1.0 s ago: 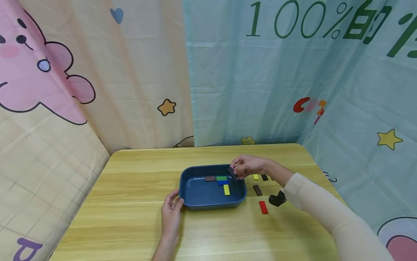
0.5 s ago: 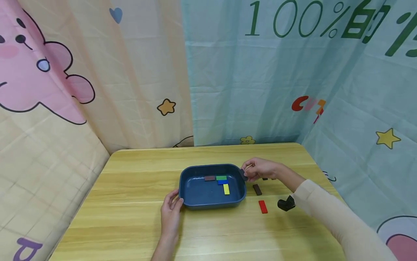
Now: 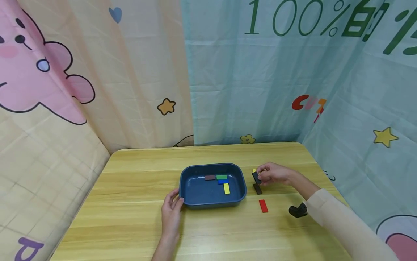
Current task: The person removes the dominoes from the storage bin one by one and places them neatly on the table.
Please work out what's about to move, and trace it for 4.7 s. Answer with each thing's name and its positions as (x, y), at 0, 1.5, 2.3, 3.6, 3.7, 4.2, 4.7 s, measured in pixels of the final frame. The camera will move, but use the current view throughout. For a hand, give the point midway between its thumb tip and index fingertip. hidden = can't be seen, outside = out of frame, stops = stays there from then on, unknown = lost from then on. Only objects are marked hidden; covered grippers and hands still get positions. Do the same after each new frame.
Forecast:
black domino: (256, 178) (269, 190) stops
right hand: (257, 178) (271, 192) (268, 184) (240, 170) (239, 170) (228, 172) (218, 178)

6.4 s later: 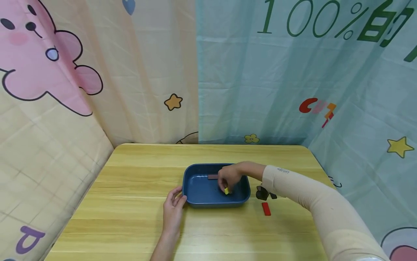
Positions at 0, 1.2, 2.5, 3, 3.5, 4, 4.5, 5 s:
yellow domino: (227, 190) (225, 185) (249, 176) (272, 192) (282, 206) (280, 211) stops
right hand: (227, 194) (223, 188) (245, 176) (269, 191) (278, 205) (277, 210) (277, 211) (275, 202)

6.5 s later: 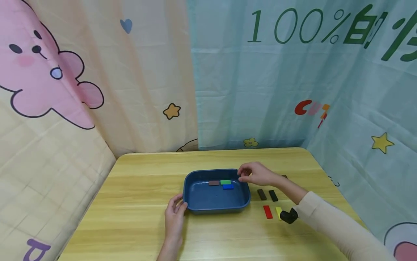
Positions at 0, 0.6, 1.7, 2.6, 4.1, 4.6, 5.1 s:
brown domino: (214, 183) (214, 183) hidden hidden (211, 182) (215, 179) (225, 175)
right hand: (238, 179) (221, 177) (213, 187) (214, 185) (209, 184) (214, 179) (223, 175)

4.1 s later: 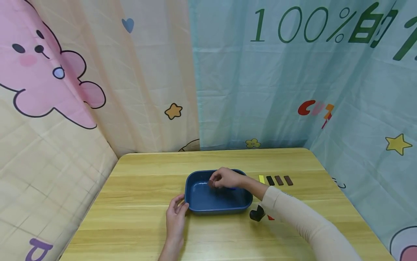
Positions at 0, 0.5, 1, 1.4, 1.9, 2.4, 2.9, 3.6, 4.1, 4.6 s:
brown domino: (212, 183) (217, 180) (226, 177) (236, 176) (249, 176) (263, 180) (279, 188) (286, 195) stops
right hand: (210, 186) (215, 180) (225, 177) (235, 176) (247, 176) (262, 180) (278, 188) (287, 196) (288, 196) (285, 189)

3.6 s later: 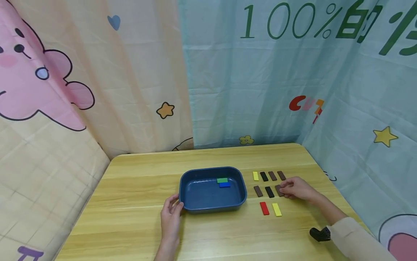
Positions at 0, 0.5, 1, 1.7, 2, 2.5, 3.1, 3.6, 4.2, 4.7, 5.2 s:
right hand: (280, 191) (281, 192) (279, 184) (261, 176) (252, 175) (237, 174) (224, 178) (219, 185) (219, 188) (219, 186) (218, 184)

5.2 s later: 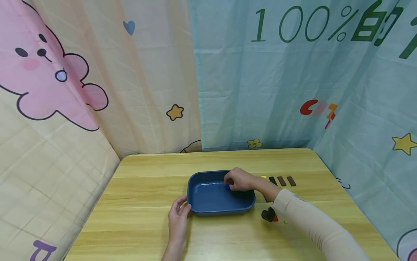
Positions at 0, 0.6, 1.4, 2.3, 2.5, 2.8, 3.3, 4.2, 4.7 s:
blue domino: (228, 188) (227, 187) (242, 184) (265, 189) (271, 194) (281, 200) (297, 215) stops
right hand: (226, 187) (224, 185) (240, 180) (264, 186) (270, 191) (280, 198) (296, 211) (298, 214) (291, 203)

